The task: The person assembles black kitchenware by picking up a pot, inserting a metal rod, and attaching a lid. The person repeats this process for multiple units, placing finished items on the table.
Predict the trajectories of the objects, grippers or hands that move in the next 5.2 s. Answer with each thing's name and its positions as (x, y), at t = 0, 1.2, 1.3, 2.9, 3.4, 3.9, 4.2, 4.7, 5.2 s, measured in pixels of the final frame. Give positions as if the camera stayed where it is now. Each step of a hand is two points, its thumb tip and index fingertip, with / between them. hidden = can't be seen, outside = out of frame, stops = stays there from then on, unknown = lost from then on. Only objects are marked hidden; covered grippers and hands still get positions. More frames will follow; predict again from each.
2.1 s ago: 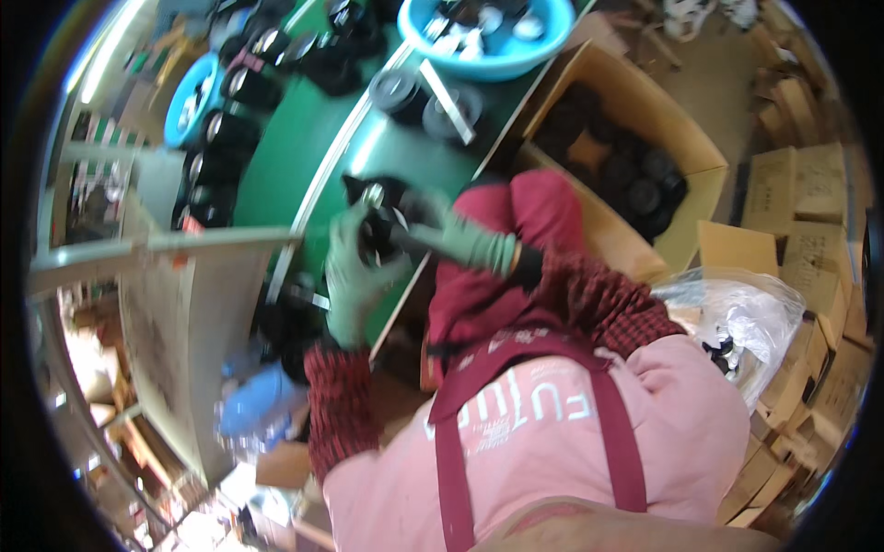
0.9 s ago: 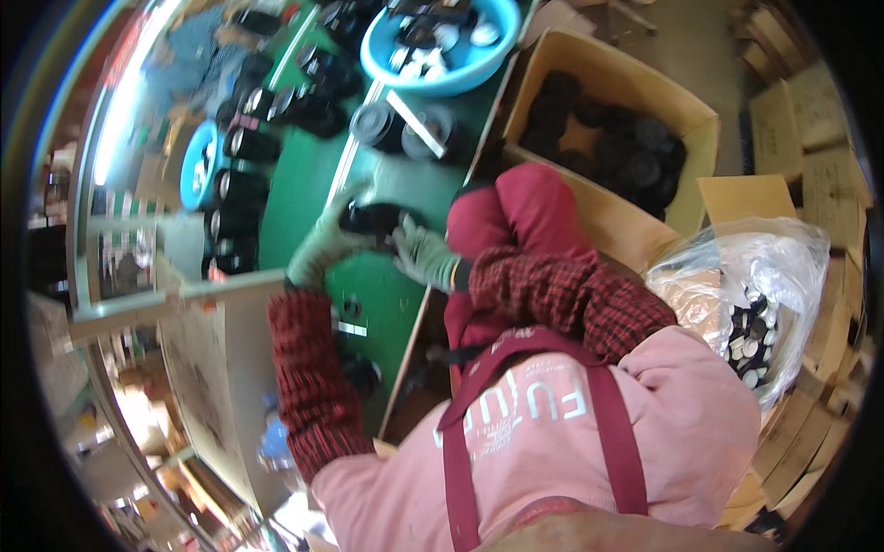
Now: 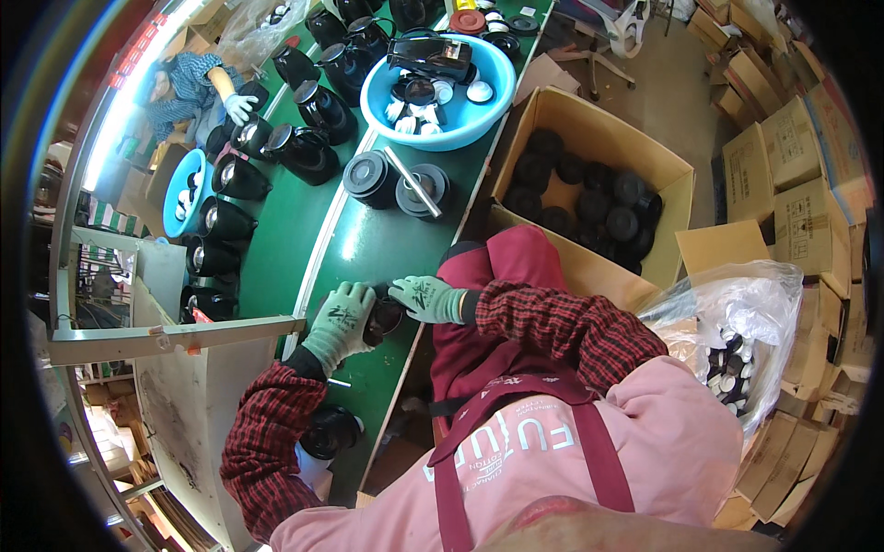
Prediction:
black thermos jug: (378, 312) (290, 186) stops
black thermos jug: (430, 58) (423, 59) (440, 54) (507, 311) stops
metal T-handle wrench: (414, 185) (414, 185) (414, 185) (414, 185) (454, 230) (490, 267) (492, 272) (492, 281) (496, 299)
left hand: (371, 343)/(368, 296) (395, 75)/(376, 65) (430, 65)/(416, 55) (518, 330)/(466, 295) (441, 295)/(408, 259) (482, 286)/(473, 261) (481, 302)/(475, 262) (472, 303)/(473, 278) (471, 319)/(501, 296)
right hand: (404, 314)/(391, 293) (456, 57)/(466, 64) (471, 58)/(484, 59) (493, 233)/(491, 227) (480, 232)/(467, 212) (503, 262)/(487, 241) (509, 269)/(493, 249) (520, 283)/(524, 280) (513, 325)/(522, 322)

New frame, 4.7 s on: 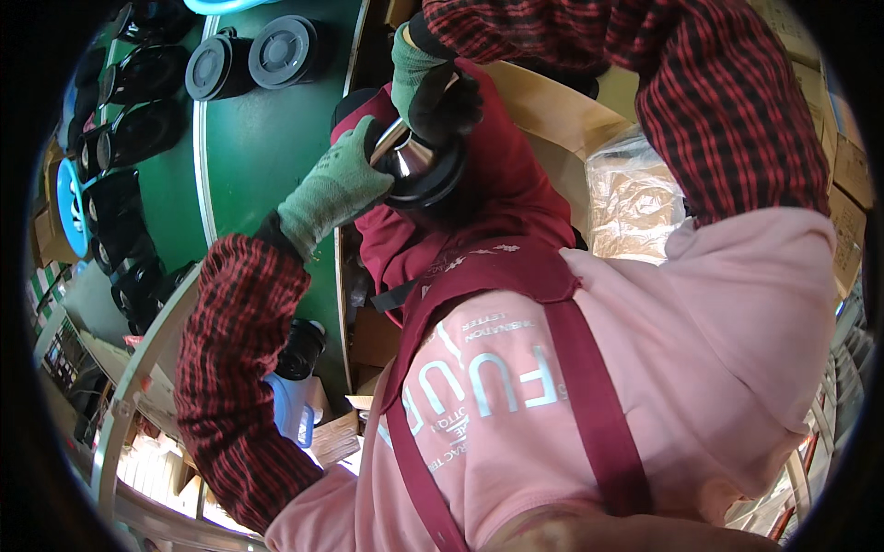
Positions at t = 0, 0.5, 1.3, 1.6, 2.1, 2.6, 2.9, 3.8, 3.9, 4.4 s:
black thermos jug: (431, 186) (431, 186) (431, 186) (425, 196) (374, 279) (295, 243) (292, 227) (131, 207) (131, 194) (131, 194)
black thermos jug: hidden hidden hidden hidden hidden hidden hidden (164, 297) (164, 297) (149, 251)
metal T-handle wrench: (403, 141) (409, 173) (416, 139) (356, 71) (279, 79) (267, 113) stops
left hand: (383, 176)/(377, 140) (388, 194)/(420, 155) (399, 118)/(413, 72) (432, 220)/(398, 147) (411, 293)/(349, 289) (326, 228)/(293, 212) (316, 229)/(257, 238) (123, 202)/(111, 237) (154, 235)/(128, 269) (173, 230)/(159, 214)
right hand: (444, 127)/(450, 120) (441, 201)/(453, 193) (424, 173)/(448, 185) (373, 104)/(393, 74) (283, 105)/(295, 84) (333, 205)/(293, 172) (337, 197)/(304, 165) (434, 116)/(413, 103) (435, 120)/(414, 107) (426, 116)/(407, 104)

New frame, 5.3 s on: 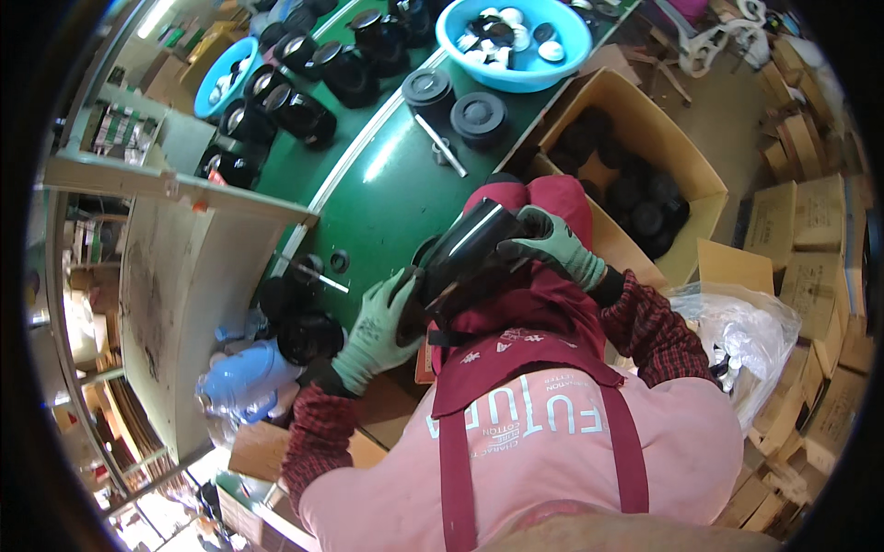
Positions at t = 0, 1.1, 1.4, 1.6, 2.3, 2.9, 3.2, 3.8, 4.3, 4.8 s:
black thermos jug: (463, 258) (448, 294) (427, 289) (423, 293) (449, 272) (457, 267) (467, 268) (468, 269) (461, 269) (456, 255)
round black base cap: (478, 115) (478, 115) (475, 118) (472, 115) (505, 220) (523, 233) (537, 228) (546, 235) (535, 236) (530, 222)
left hand: (421, 333)/(411, 273) (427, 329)/(420, 301) (438, 330)/(428, 303) (435, 341)/(425, 313) (424, 336)/(422, 300) (405, 297)/(400, 257) (426, 292)/(410, 240) (422, 276)/(419, 233) (415, 290)/(409, 245) (411, 284)/(411, 254)
right hand: (502, 254)/(501, 235) (489, 206)/(482, 207) (454, 145)/(452, 102) (445, 140)/(446, 96) (510, 256)/(495, 190) (511, 208)/(486, 210) (523, 192)/(495, 187) (528, 199)/(494, 200) (517, 214)/(496, 198) (519, 213)/(494, 190)

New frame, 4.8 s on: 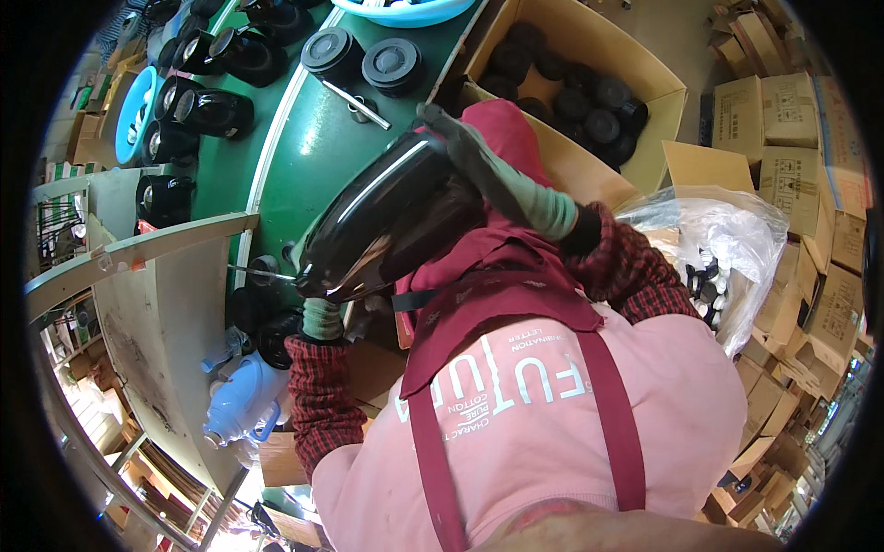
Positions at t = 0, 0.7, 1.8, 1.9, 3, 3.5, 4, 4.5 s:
black thermos jug: (391, 221) (432, 202) (485, 223) (486, 220) (474, 196) stops
metal T-handle wrench: (358, 106) (358, 106) (358, 106) (358, 106) (428, 123) (468, 146) (456, 167) (443, 167)
round black base cap: (463, 166) (506, 182) hidden hidden (472, 172) (472, 172) (457, 199) (450, 192)
left hand: (357, 260)/(349, 227) (378, 234)/(345, 174) (457, 282)/(404, 176) (455, 275)/(408, 176) (432, 154)/(395, 107) (459, 149)/(449, 136) (435, 123)/(445, 125) (400, 124)/(385, 128)
right hand: (447, 159)/(417, 138) (493, 168)/(459, 144) (524, 148)/(476, 143) (529, 144)/(482, 138) (448, 125)/(427, 113) (478, 148)/(456, 127) (467, 210)/(454, 208) (423, 138)/(413, 123)

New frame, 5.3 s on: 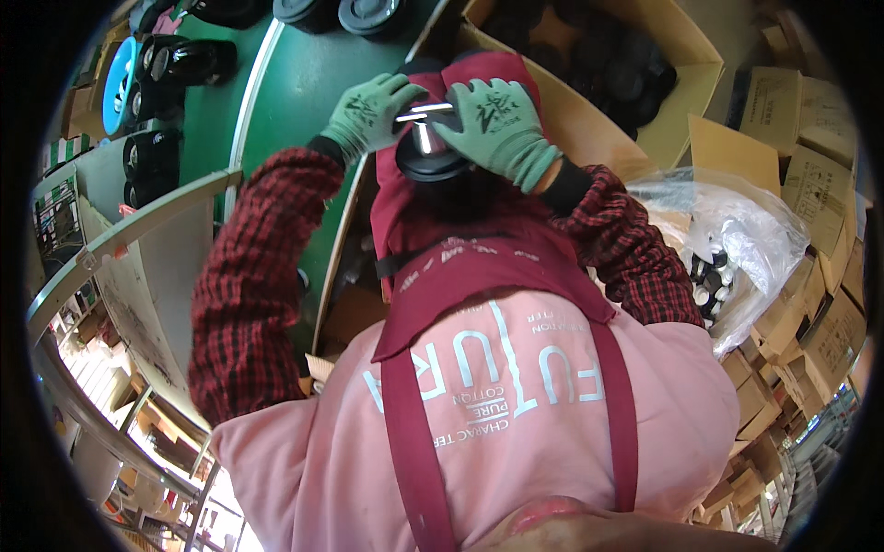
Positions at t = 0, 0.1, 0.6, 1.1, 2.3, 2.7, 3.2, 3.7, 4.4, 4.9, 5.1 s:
black thermos jug: (445, 177) (445, 177) (395, 131) (372, 102) (288, 116) (319, 107) (316, 108) (311, 114) (319, 127) (131, 91) (148, 94)
metal T-handle wrench: (427, 121) (438, 105) outside stops
round black base cap: (434, 153) (446, 137) (415, 122) hidden hidden hidden hidden hidden hidden hidden hidden
black and white jug lid: hidden hidden hidden hidden (286, 108) (303, 90) (297, 102) (298, 100) (319, 128) (164, 110) (162, 116)
left hand: (406, 123)/(420, 91) (414, 111)/(417, 62) (413, 155)/(385, 117) (352, 95)/(355, 97) (294, 112)/(265, 92) (326, 113)/(300, 69) (286, 78)/(280, 43) (314, 97)/(286, 60) (316, 162)/(318, 98) (175, 122)/(157, 92) (172, 128)/(154, 103)
right hand: (435, 127)/(461, 105) (450, 96)/(468, 82) (392, 2)/outside outside (352, 119)/(369, 73) (346, 125)/(361, 82) (343, 126)/(355, 83) (344, 124)/(352, 90) (355, 133)/(348, 100) (372, 148)/(357, 106) (374, 153)/(359, 111)

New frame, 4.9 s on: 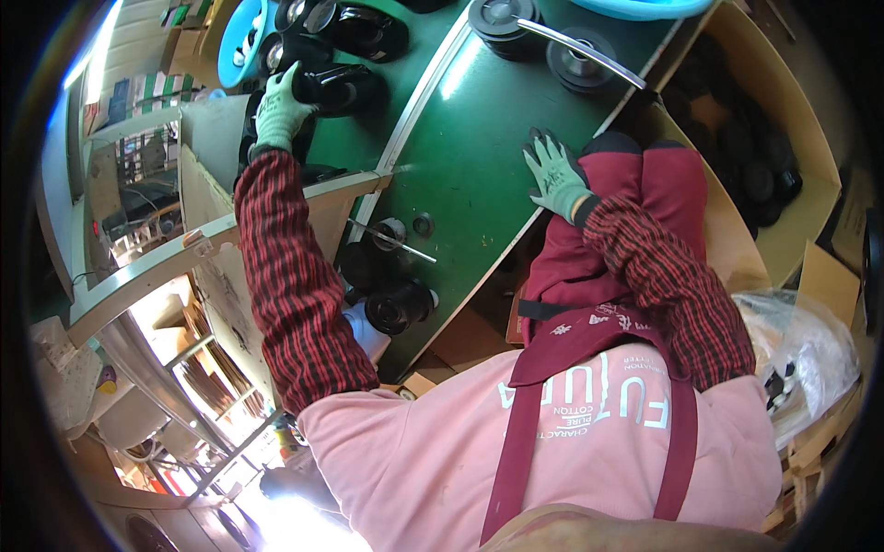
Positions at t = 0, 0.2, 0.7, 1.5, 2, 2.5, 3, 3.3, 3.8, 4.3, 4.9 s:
black thermos jug: (338, 90) (331, 82) (370, 73) (370, 73) (370, 73) (464, 75) (331, 98) (347, 70) stops
black thermos jug: hidden hidden hidden (379, 145) (547, 257) (589, 266) (556, 249) (556, 241) (571, 222) (541, 245) (457, 260)
metal T-handle wrench: (581, 54) (581, 54) (581, 54) (581, 54) (581, 54) (581, 54) (581, 54) (581, 54) (581, 54) (586, 48) (527, 115)
black and white jug lid: (303, 86) (295, 90) (280, 130) (280, 130) (280, 130) (420, 94) (308, 92) (333, 58) (304, 74) stops
left hand: (319, 105)/(299, 65) (309, 106)/(289, 75) (304, 172)/(292, 169) (370, 139)/(360, 121) (479, 240)/(475, 184) (479, 116)/(434, 60) (376, 87)/(336, 132) (399, 71)/(349, 100) (520, 244)/(520, 194) (527, 275)/(508, 237) (515, 283)/(470, 253)
right hand: (533, 193)/(526, 145) (535, 199)/(529, 151) (529, 198)/(524, 152) (510, 186)/(512, 139) (595, 256)/(584, 232) (626, 273)/(643, 250) (611, 257)/(625, 233) (615, 253)/(627, 227) (629, 202)/(635, 201) (591, 57)/(603, 21) (528, 116)/(528, 82)

